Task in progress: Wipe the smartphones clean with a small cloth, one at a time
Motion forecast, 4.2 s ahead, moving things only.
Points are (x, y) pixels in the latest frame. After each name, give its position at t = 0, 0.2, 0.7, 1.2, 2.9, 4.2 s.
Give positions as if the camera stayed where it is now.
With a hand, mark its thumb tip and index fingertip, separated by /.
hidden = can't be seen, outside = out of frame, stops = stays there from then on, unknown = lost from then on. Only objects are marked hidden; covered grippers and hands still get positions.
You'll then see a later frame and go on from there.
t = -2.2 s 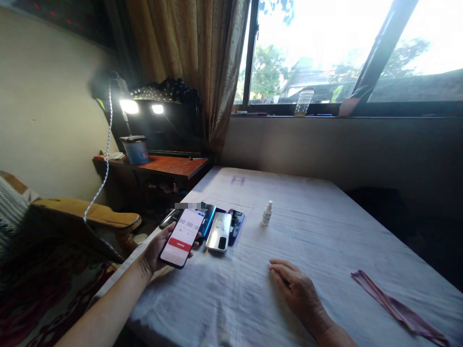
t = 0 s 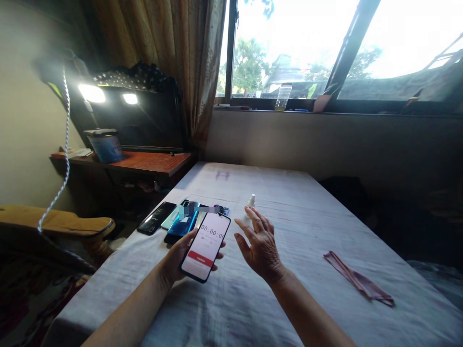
gray-purple smartphone with timer screen: (205, 247) (206, 248) (170, 240) (133, 253) (139, 251) (139, 251)
black smartphone: (157, 218) (157, 218) (157, 218) (157, 218) (186, 206) (242, 249)
small pink cloth: (359, 280) (359, 280) (359, 280) (359, 280) (359, 280) (293, 213)
left hand: (200, 229)/(219, 232) (199, 229)/(219, 233) (168, 231)/(180, 229) (138, 258)/(135, 248) (178, 214)/(175, 213) (250, 206)/(246, 200)
right hand: (238, 232)/(235, 221) (236, 235)/(232, 223) (261, 253)/(255, 244) (261, 255)/(256, 246) (262, 252)/(254, 244) (288, 214)/(284, 214)

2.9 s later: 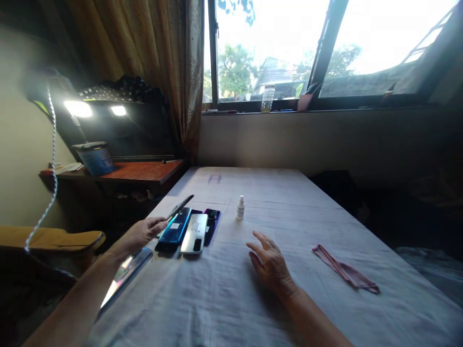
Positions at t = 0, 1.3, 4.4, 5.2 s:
black smartphone: (174, 212) (234, 251) (234, 251) (239, 251)
small pink cloth: (346, 271) (280, 211) (276, 219) (281, 225)
small white spray bottle: (240, 207) (240, 207) (231, 198) (229, 203)
left hand: (169, 221)/(166, 220) (241, 207)/(238, 201) (234, 202)/(229, 184) (238, 259)/(231, 229)
right hand: (253, 251)/(246, 245) (277, 212)/(273, 213) (264, 213)/(265, 215) (269, 214)/(271, 218)

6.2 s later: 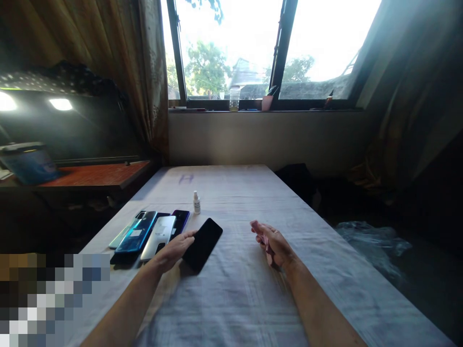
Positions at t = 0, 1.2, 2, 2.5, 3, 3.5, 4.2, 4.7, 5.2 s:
black smartphone: (202, 245) (213, 255) (216, 257) (215, 258) (215, 258) (215, 255) (217, 258) (218, 259) (220, 261)
small pink cloth: (266, 246) (233, 243) (235, 243) (234, 245) (234, 249) (244, 236) (236, 248) (235, 247) (239, 242)
left hand: (208, 240)/(207, 237) (200, 273)/(200, 246) (200, 273)/(203, 246) (200, 274)/(203, 246) (200, 275)/(203, 247) (203, 274)/(201, 248) (204, 284)/(209, 249) (205, 286)/(209, 251) (207, 288)/(211, 252)
right hand: (253, 224)/(252, 227) (240, 245)/(230, 247) (242, 246)/(231, 247) (241, 246)/(230, 247) (242, 248)/(231, 251) (249, 237)/(238, 238) (245, 254)/(233, 249) (246, 252)/(233, 248) (248, 247)/(235, 244)

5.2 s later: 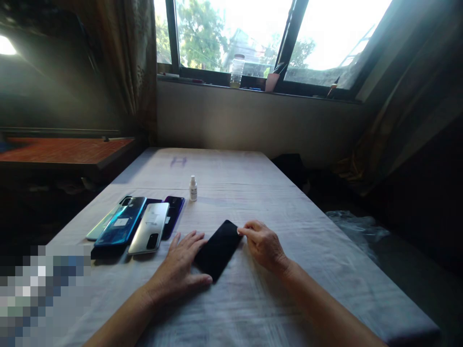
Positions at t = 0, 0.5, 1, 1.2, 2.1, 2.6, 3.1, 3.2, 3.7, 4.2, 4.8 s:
silver smartphone: (150, 228) (150, 228) (153, 217) (155, 216) (151, 219) stops
left hand: (206, 279)/(209, 241) (179, 242)/(171, 221) (166, 232)/(160, 214) (166, 231)/(160, 213) (209, 279)/(210, 240) (210, 281)/(210, 241) (209, 280)/(210, 241) stops
right hand: (249, 236)/(235, 233) (238, 237)/(232, 236) stops

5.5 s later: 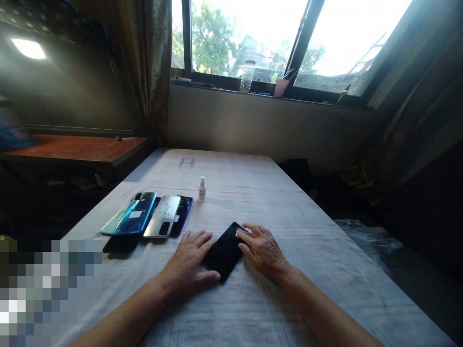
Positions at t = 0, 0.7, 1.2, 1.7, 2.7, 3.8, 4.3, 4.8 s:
gray-purple smartphone with timer screen: (45, 289) (36, 301) (44, 289) (85, 256) (147, 207) (157, 217) stops
left hand: (217, 277)/(218, 242) (101, 256)/(92, 254) (82, 265)/(64, 276) unknown
right hand: (242, 242)/(236, 233) (241, 241)/(236, 235) (240, 241)/(235, 233) (242, 238)/(238, 229) (242, 238)/(237, 230) (239, 241)/(233, 231) (246, 232)/(239, 225) (253, 232)/(242, 226)

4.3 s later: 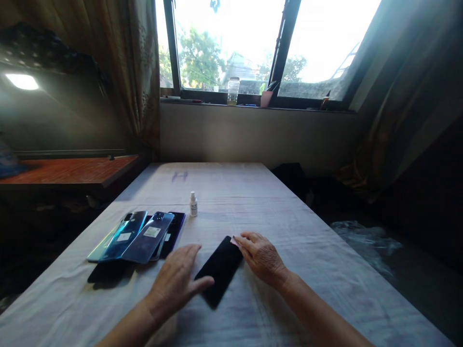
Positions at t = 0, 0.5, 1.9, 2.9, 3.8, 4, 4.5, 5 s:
black smartphone: (219, 271) (224, 262) (221, 265) stops
small pink cloth: (235, 240) (240, 238) (231, 248) (226, 248) (229, 250) (226, 253) (225, 253) (230, 250)
left hand: (208, 274)/(201, 246) (214, 293)/(215, 251) (207, 292)/(207, 254) (205, 294)/(208, 258) stops
right hand: (240, 246)/(232, 239) (248, 246)/(236, 240) (236, 252)/(226, 249) (232, 253)/(222, 249) (236, 256)/(224, 250) (235, 258)/(223, 252) (234, 256)/(222, 253) (238, 254)/(226, 252)

